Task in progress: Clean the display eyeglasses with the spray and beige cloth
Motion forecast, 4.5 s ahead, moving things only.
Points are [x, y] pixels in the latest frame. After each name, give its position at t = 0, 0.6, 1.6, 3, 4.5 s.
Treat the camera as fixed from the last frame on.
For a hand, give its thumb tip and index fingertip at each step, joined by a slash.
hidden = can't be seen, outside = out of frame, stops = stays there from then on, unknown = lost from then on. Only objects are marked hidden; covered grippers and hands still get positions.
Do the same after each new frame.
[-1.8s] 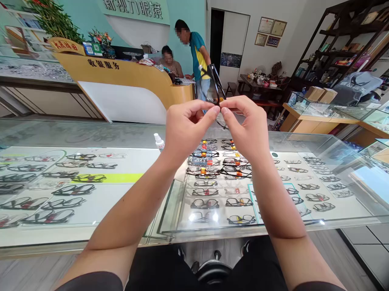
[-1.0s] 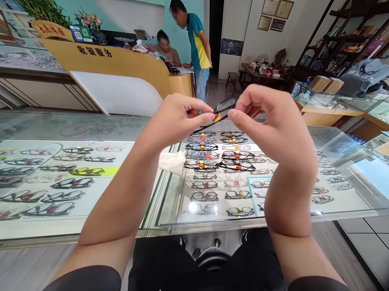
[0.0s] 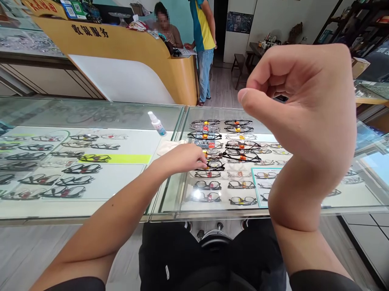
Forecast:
brown round-framed eyeglasses: [208, 154] [208, 154] [205, 154] hidden [193, 35]
left hand: [205, 166]/[206, 170] [185, 159]/[180, 158] [202, 152]/[201, 155] [215, 74]/[203, 76] [200, 72]/[191, 74]
right hand: [228, 96]/[252, 113] [224, 99]/[250, 117] [236, 103]/[251, 118] [207, 86]/[223, 98] [270, 38]/[271, 45]

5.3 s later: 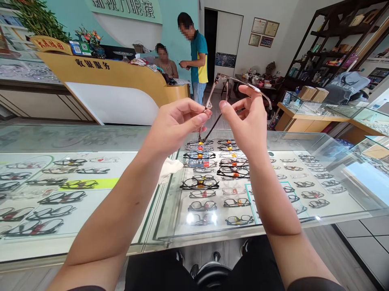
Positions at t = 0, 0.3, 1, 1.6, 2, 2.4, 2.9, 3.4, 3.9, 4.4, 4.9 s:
brown round-framed eyeglasses: [210, 102] [207, 100] [163, 81] [208, 100] [210, 108] [241, 130] [242, 134] [227, 142] [214, 153] [205, 160] [214, 151]
small white spray bottle: [160, 151] [160, 151] [160, 151] [160, 151] [160, 151] [160, 151] [156, 153] [165, 177] [175, 177] [189, 171] [195, 172]
left hand: [215, 116]/[206, 117] [212, 113]/[203, 114] [160, 82]/[162, 89] [208, 115]/[199, 111] [197, 112]/[190, 108] [164, 146]/[145, 135] [166, 149]/[161, 145] [171, 133]/[179, 148] [171, 134]/[182, 168] [190, 143]/[194, 169] [197, 150]/[197, 175]
right hand: [219, 102]/[235, 89] [228, 103]/[239, 85] [223, 104]/[236, 106] [201, 128]/[202, 114] [206, 129]/[200, 116] [237, 142]/[232, 132] [237, 144]/[233, 134] [224, 153]/[218, 146] [215, 165]/[206, 162] [207, 174]/[198, 174] [215, 164]/[207, 160]

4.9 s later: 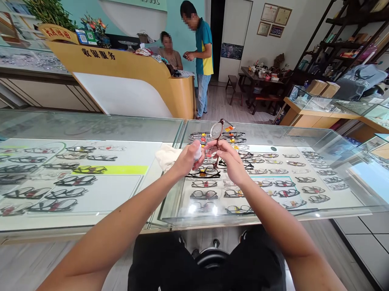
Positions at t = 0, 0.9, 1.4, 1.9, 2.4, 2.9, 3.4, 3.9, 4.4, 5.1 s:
brown round-framed eyeglasses: [216, 140] [220, 139] [219, 140] [220, 139] [220, 139] [220, 139] [215, 145] [214, 146] [208, 151] [208, 153]
small white spray bottle: [197, 152] [138, 130] [142, 133] stops
beige cleaning cloth: [167, 157] [167, 157] [167, 157] [171, 157] [169, 141] [188, 137] [202, 138] [202, 139] [200, 144] [201, 149]
left hand: [199, 137]/[199, 163] [151, 134]/[146, 127] [146, 137]/[130, 127] [171, 152]/[161, 147] [167, 126]/[162, 130] [186, 130]/[183, 129] [204, 142]/[197, 139] [200, 143]/[198, 142] [204, 142]/[197, 139] [208, 147]/[205, 142]
right hand: [216, 152]/[209, 148] [220, 150]/[213, 144] [219, 151]/[211, 144] [219, 151]/[212, 145] [219, 151]/[212, 144] [219, 152]/[211, 145] [214, 150]/[206, 154] [213, 151]/[205, 156] [208, 158]/[202, 164] [208, 160]/[205, 165]

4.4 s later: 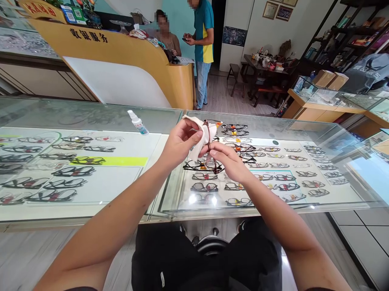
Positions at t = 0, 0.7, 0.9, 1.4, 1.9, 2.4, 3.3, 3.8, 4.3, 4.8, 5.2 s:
beige cleaning cloth: [201, 135] [202, 141] [202, 141] [201, 143] [202, 141] [200, 145] [199, 143] [204, 141] [200, 143] stops
left hand: [205, 133]/[197, 131] [209, 139]/[206, 134] [210, 138]/[206, 136] [210, 142]/[203, 139] [206, 136]/[205, 140] [211, 141]/[204, 146] [211, 139]/[203, 145] [207, 143]/[207, 143] [211, 140]/[203, 144] [208, 142]/[207, 145] [205, 135]/[203, 148]
right hand: [209, 151]/[203, 157] [210, 153]/[206, 158] [209, 153]/[208, 158] [208, 156]/[211, 163] [215, 149]/[211, 160] [209, 157]/[211, 169] [209, 153]/[205, 167] [217, 149]/[212, 162] [208, 153]/[205, 167] [214, 149]/[211, 164] [208, 154]/[204, 167]

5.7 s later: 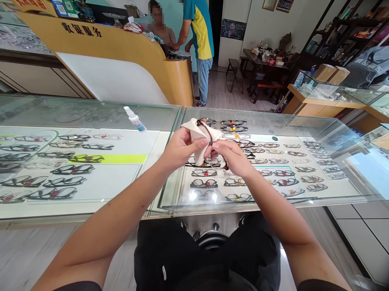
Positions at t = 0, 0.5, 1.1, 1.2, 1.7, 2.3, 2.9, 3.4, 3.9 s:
brown round-framed eyeglasses: [211, 142] [211, 143] [209, 144] [211, 142] [227, 131] [220, 132] [217, 134] [217, 134] [223, 130]
beige cleaning cloth: [200, 137] [199, 137] [197, 139] [198, 139] [209, 150] [211, 155] [210, 156] [210, 158] [211, 152]
left hand: [210, 140]/[204, 137] [201, 129]/[201, 142] [198, 126]/[198, 143] [196, 125]/[200, 140] [213, 141]/[209, 152] [222, 148]/[212, 159] [217, 142]/[212, 159] [224, 155]/[214, 154] [222, 153]/[217, 151]
right hand: [210, 144]/[206, 160] [211, 145]/[207, 160] [207, 148]/[203, 162] [211, 145]/[207, 159] [232, 130]/[218, 140] [225, 134]/[210, 144] [219, 139]/[201, 143] [218, 138]/[201, 137] [223, 130]/[208, 129]

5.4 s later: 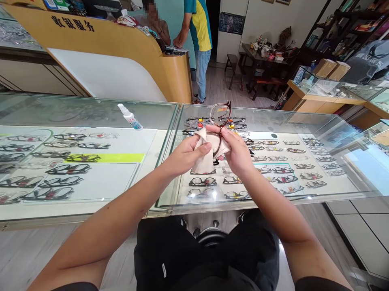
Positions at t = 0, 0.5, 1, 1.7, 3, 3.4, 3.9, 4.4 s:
brown round-framed eyeglasses: [219, 129] [216, 132] [215, 133] [216, 130] [228, 126] [248, 118] [247, 117] [231, 125]
beige cleaning cloth: [207, 151] [203, 149] [203, 150] [205, 150] [209, 143] [203, 141] [160, 149] hidden
left hand: [215, 145]/[214, 147] [210, 135]/[206, 151] [215, 141]/[208, 149] [220, 146]/[214, 145] [222, 151]/[227, 152] [202, 131]/[200, 145] [168, 141]/[157, 146] [181, 122]/[180, 117]
right hand: [220, 128]/[204, 128] [212, 138]/[206, 155] [213, 137]/[194, 137] [216, 132]/[200, 130] [218, 137]/[212, 134] [245, 122]/[234, 116] [249, 120]/[233, 120] [235, 128]/[220, 134]

